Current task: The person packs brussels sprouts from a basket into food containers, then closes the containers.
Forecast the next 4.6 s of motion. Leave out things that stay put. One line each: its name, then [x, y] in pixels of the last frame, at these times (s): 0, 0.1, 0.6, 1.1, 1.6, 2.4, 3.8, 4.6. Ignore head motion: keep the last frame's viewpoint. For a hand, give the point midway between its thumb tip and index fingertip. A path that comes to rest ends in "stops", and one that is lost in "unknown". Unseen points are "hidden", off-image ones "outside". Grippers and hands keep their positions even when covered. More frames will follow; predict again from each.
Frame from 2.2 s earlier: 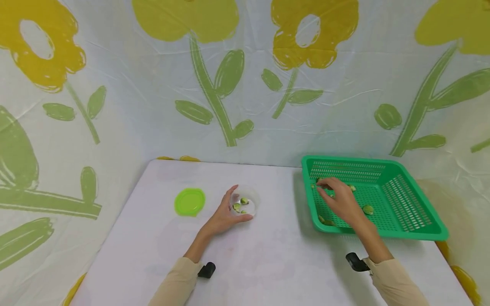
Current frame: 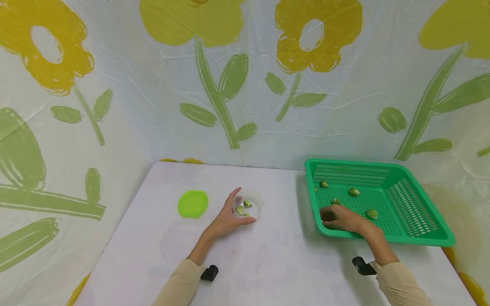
pale green brussels sprout: [323, 215] [323, 214] [322, 209] [323, 197] [322, 189] [300, 183] [255, 191] [247, 202]
right hand: [322, 225] [322, 224] [320, 211] [322, 199] [323, 190] [300, 185] [254, 192] [247, 203]

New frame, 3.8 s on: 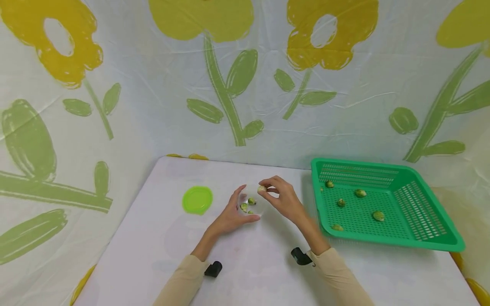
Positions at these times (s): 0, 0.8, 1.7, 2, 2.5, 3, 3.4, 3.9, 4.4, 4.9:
pale green brussels sprout: [261, 190] [253, 200] [251, 206] [250, 206] [252, 206] stops
right hand: [260, 191] [252, 201] [250, 208] [250, 207] [253, 208] [255, 209] [255, 209] [262, 205] [274, 200] [290, 194]

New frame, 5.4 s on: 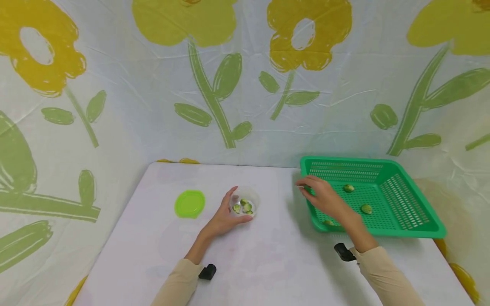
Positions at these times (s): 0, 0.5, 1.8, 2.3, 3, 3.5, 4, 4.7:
light green brussels sprout: [329, 223] [329, 223] [329, 223] [329, 223] [326, 220] [325, 208] [323, 196] [313, 184]
right hand: [300, 189] [318, 194] [321, 219] [323, 223] [326, 221] [325, 209] [324, 197] [316, 187]

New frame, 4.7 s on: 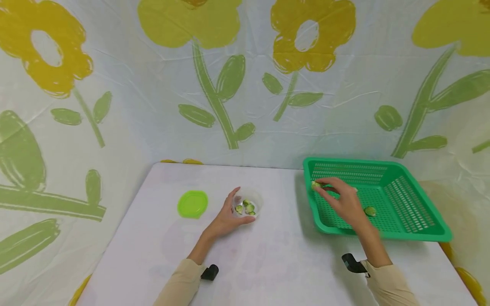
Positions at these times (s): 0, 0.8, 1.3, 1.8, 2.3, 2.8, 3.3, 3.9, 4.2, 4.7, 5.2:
light green brussels sprout: [315, 185] [283, 183] [264, 188] [250, 200] [241, 207] [240, 209] [244, 211] stops
right hand: [319, 188] [285, 186] [265, 190] [251, 200] [243, 208] [243, 211] [251, 205] [272, 191] [285, 184] [307, 173] [317, 173]

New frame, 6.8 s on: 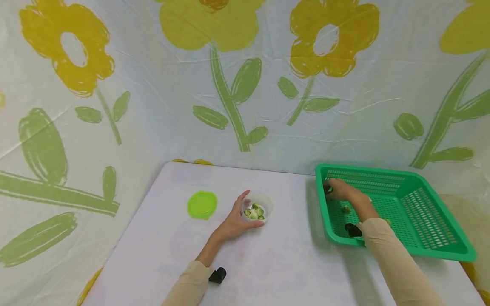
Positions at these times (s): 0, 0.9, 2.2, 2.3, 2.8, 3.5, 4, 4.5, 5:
small dark green brussels sprout: hidden [329, 187] [314, 180] [312, 180] [299, 184] [277, 191] [265, 197] [261, 203] [260, 205]

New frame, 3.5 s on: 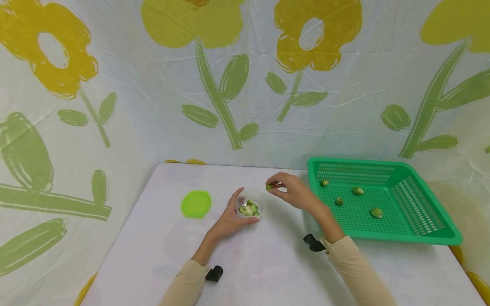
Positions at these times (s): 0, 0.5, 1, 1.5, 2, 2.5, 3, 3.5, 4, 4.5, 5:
small dark green brussels sprout: [269, 187] [257, 194] [254, 200] stops
right hand: [269, 190] [257, 196] [254, 200] [254, 203] [256, 202] [255, 203] [265, 198] [279, 186] [294, 176] [312, 172] [323, 171]

